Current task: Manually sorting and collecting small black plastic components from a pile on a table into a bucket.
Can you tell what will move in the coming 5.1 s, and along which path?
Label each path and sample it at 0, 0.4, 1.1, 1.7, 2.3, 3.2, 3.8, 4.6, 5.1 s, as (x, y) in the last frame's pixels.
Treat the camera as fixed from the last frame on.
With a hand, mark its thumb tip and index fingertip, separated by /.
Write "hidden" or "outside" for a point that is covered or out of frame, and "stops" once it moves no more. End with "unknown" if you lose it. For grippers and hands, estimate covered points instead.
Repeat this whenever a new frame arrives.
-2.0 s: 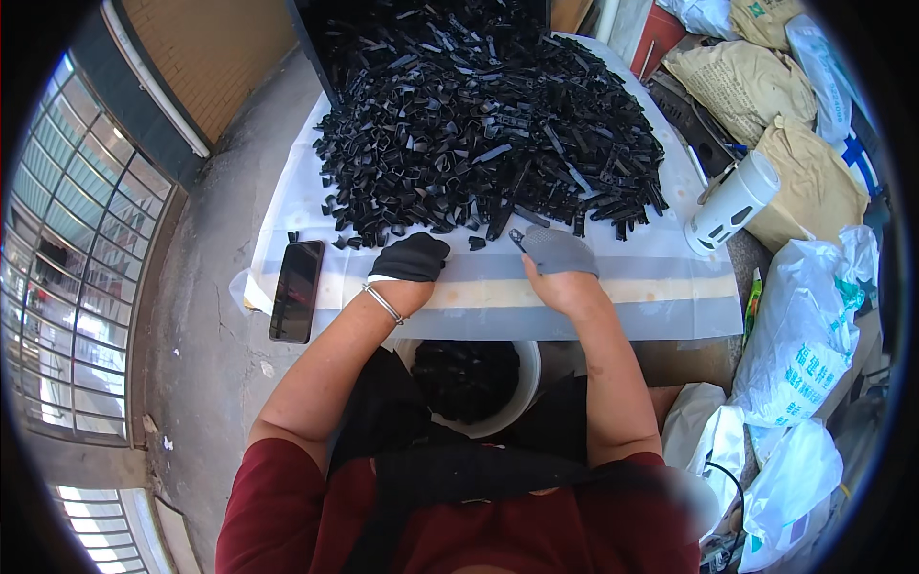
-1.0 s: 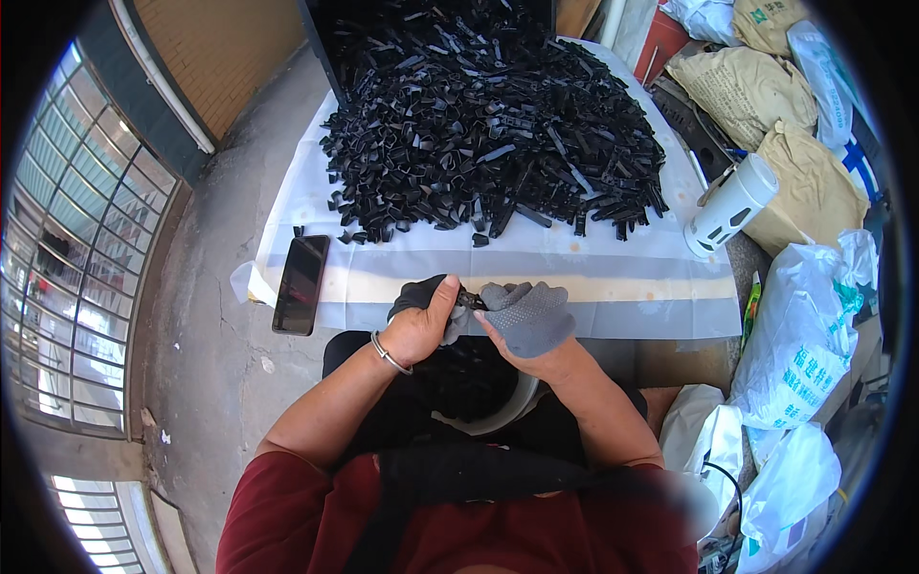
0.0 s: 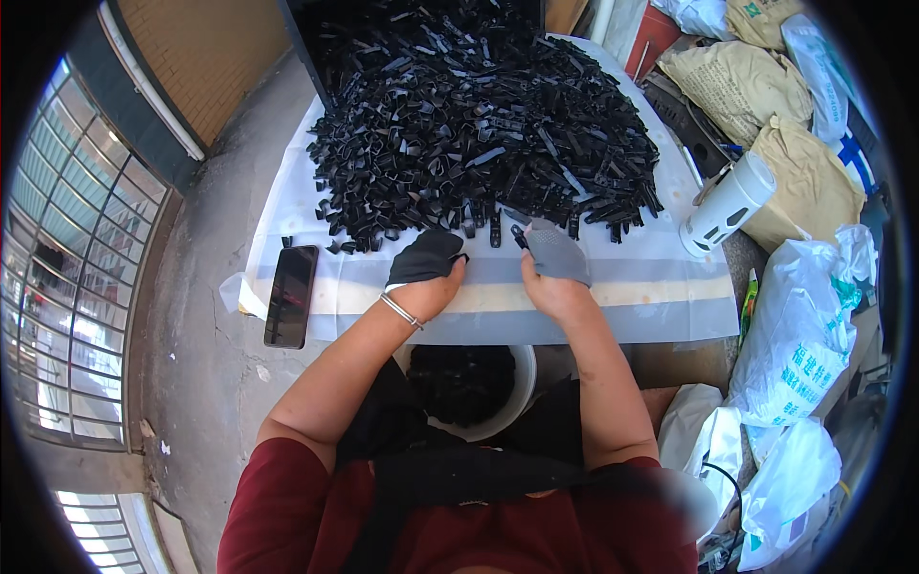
flat black plastic strip: (520, 238) (476, 293) (467, 312) (460, 317) (459, 319) hidden hidden hidden hidden
small curved black plastic clip: (464, 258) (464, 293) (451, 307) (451, 314) (448, 314) hidden hidden hidden hidden
left hand: (460, 258)/(458, 245) (453, 288)/(461, 298) (437, 286)/(445, 306) (448, 298)/(443, 315) (438, 290)/(439, 320) (436, 252)/(437, 228) (406, 250)/(404, 237) (402, 244)/(392, 229) (393, 237)/(392, 227)
right hand: (523, 249)/(530, 233) (471, 311)/(481, 294) (473, 324)/(482, 312) (467, 328)/(482, 318) (470, 334)/(479, 323) (517, 247)/(510, 236) (520, 252)/(513, 240) (572, 159)/(578, 151) (539, 219)/(542, 208)

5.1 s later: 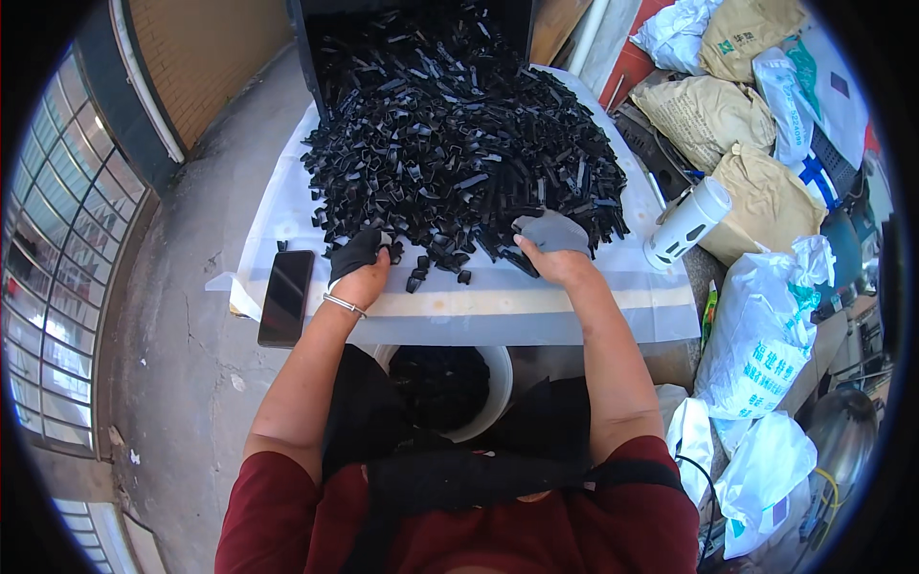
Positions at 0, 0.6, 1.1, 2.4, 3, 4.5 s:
flat black plastic strip: (517, 231) (448, 339) (453, 358) hidden hidden hidden
flat black plastic strip: hidden hidden hidden (472, 303) (456, 341) hidden
flat black plastic strip: hidden hidden hidden (550, 280) (550, 280) (451, 349)
left hand: (383, 248)/(382, 239) (432, 356)/(435, 349) (424, 334)/(434, 353) (424, 318)/(413, 293) (421, 318)/(435, 330) (440, 349)/(434, 326)
right hand: (519, 235)/(521, 225) (452, 354)/(453, 326) (461, 377)/(466, 356) (481, 324)/(486, 309) (467, 352)/(470, 331) (453, 360)/(453, 339)

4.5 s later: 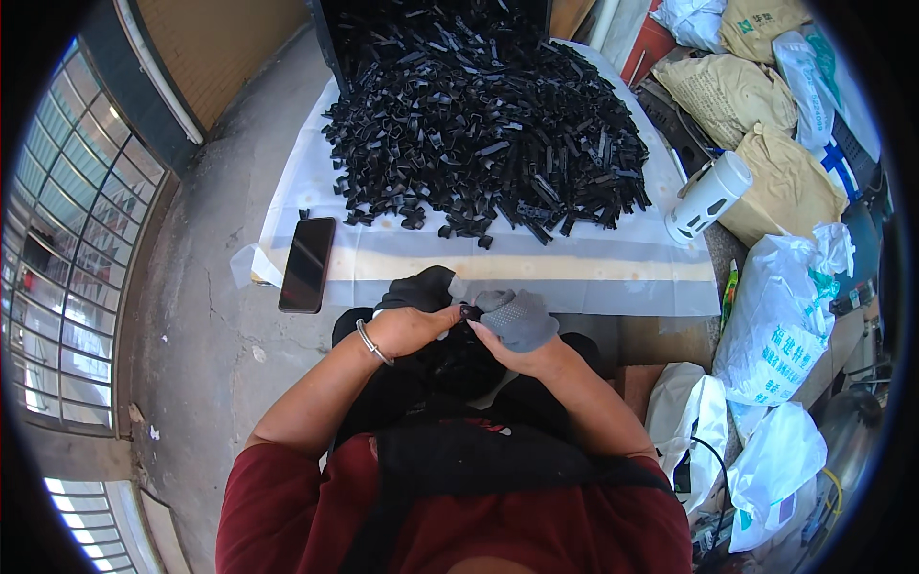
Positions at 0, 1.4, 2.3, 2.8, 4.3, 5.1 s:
flat black plastic strip: (538, 231) (538, 231) (526, 236) (481, 298) hidden hidden
flat black plastic strip: hidden hidden hidden hidden (503, 248) (465, 259)
left hand: (461, 313)/(455, 290) (462, 290)/(461, 316) (476, 256)/(474, 251) (472, 297)/(474, 305) (444, 232)/(438, 222) (443, 262)/(440, 275)
right hand: (473, 324)/(474, 303) (487, 327)/(500, 316) (529, 250)/(537, 244) (476, 313)/(482, 300) (521, 258)/(529, 256) (473, 278)/(473, 253)

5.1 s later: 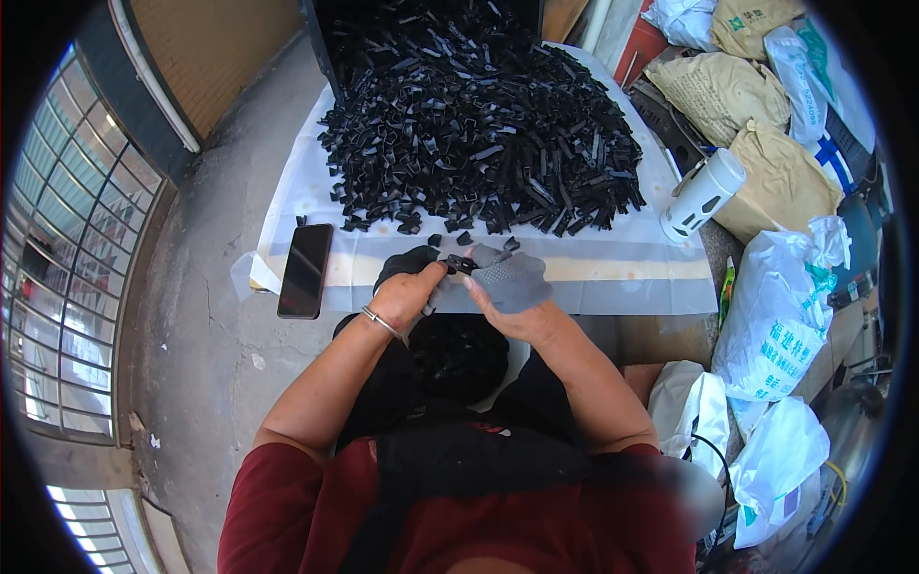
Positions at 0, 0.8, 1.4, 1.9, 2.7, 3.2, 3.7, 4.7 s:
flat black plastic strip: (462, 264) (476, 306) (481, 312) hidden hidden hidden hidden hidden
small curved black plastic clip: (511, 244) (511, 244) (511, 244) (511, 244) (488, 276) (473, 297) (460, 304) hidden
flat black plastic strip: hidden hidden hidden hidden hidden (527, 248) (470, 308) hidden
left hand: (440, 267)/(438, 280) (452, 279)/(455, 292) (459, 283)/(463, 302) (471, 309)/(457, 321) (487, 257)/(493, 245) (461, 288)/(472, 262) (458, 317)/(461, 309) (463, 244)/(456, 227)
right hand: (470, 282)/(470, 258) (484, 322)/(485, 297) (489, 328)/(494, 311) (471, 340)/(479, 320) (552, 200)/(563, 185) (526, 262)/(527, 240) (471, 325)/(473, 306) (530, 255)/(540, 251)

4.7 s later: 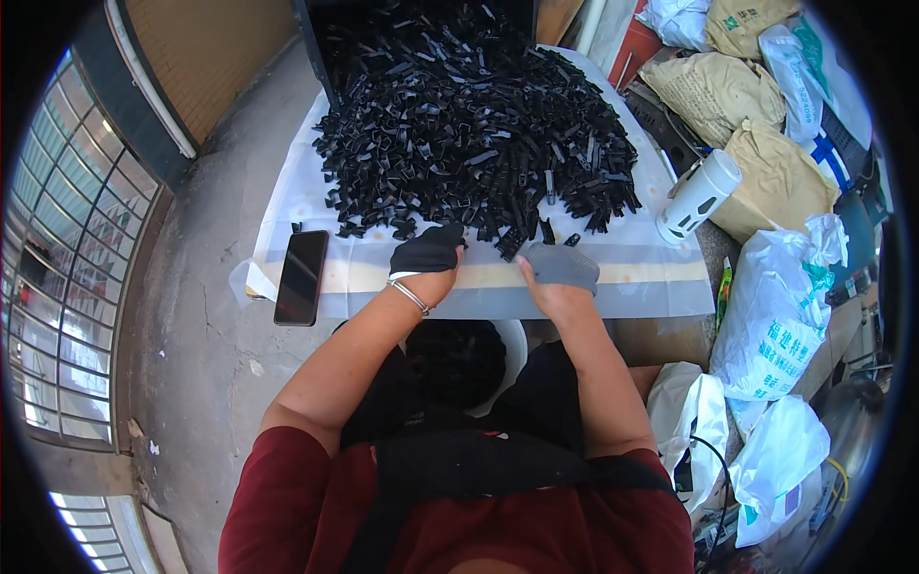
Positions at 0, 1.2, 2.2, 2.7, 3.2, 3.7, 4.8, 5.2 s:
flat black plastic strip: (523, 254) (471, 322) hidden hidden hidden hidden hidden hidden
small curved black plastic clip: (462, 245) (457, 315) hidden hidden hidden hidden hidden hidden
small curved black plastic clip: (430, 244) (430, 244) (449, 285) (459, 307) (457, 306) hidden hidden hidden
flat black plastic strip: hidden (507, 255) (523, 250) (466, 305) (471, 314) (469, 315) hidden hidden
flat black plastic strip: hidden hidden hidden (503, 241) (503, 241) (503, 241) (482, 272) (469, 260)
left hand: (459, 249)/(452, 232) (451, 298)/(454, 312) (428, 242)/(437, 232) (460, 300)/(456, 302) (446, 287)/(449, 308) (464, 311)/(458, 320) (441, 252)/(440, 240) (436, 251)/(432, 241)
right hand: (525, 259)/(536, 255) (483, 333)/(490, 320) (533, 269)/(537, 264) (466, 318)/(469, 295) (478, 327)/(485, 315) (467, 335)/(470, 316) (494, 285)/(500, 277) (472, 270)/(480, 259)

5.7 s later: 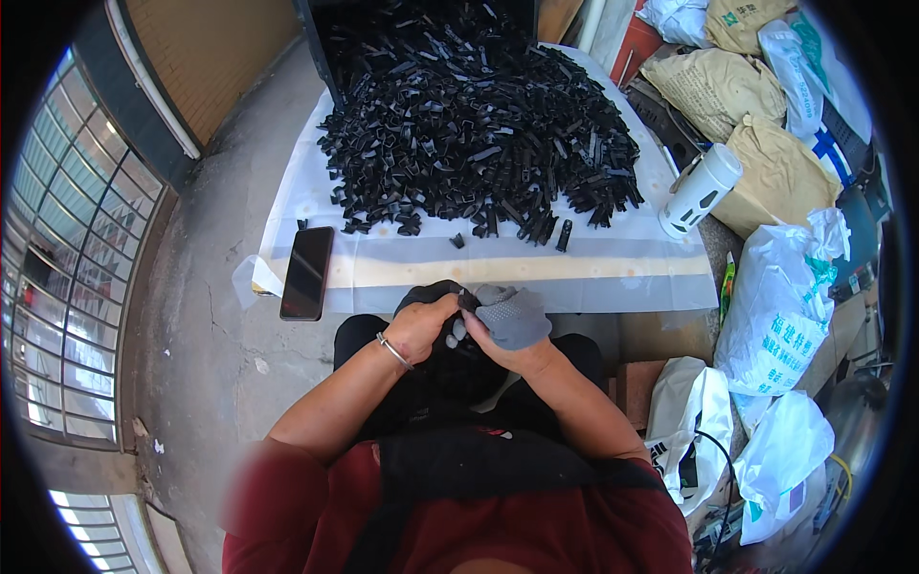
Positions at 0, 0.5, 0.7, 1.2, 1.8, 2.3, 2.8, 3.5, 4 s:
flat black plastic strip: (564, 235) (564, 235) (564, 235) (564, 235) (558, 235) (558, 246) (482, 312) (468, 327) (468, 343)
small curved black plastic clip: (458, 241) (458, 241) (458, 241) (458, 241) (466, 258) (470, 267) (475, 309) (475, 324) (474, 347)
left hand: (457, 293)/(466, 295) (456, 287)/(479, 303) (443, 281)/(456, 293) (456, 286)/(457, 303) (460, 238)/(455, 227) (464, 267)/(459, 249) (468, 326)/(467, 300) (464, 335)/(468, 317) (458, 312)/(471, 327)
right hand: (466, 315)/(470, 300) (466, 322)/(470, 301) (477, 319)/(483, 302) (478, 322)/(489, 306) (556, 242)/(569, 240) (558, 263)/(560, 256) (479, 324)/(480, 306) (467, 337)/(469, 321) (467, 353)/(468, 336)

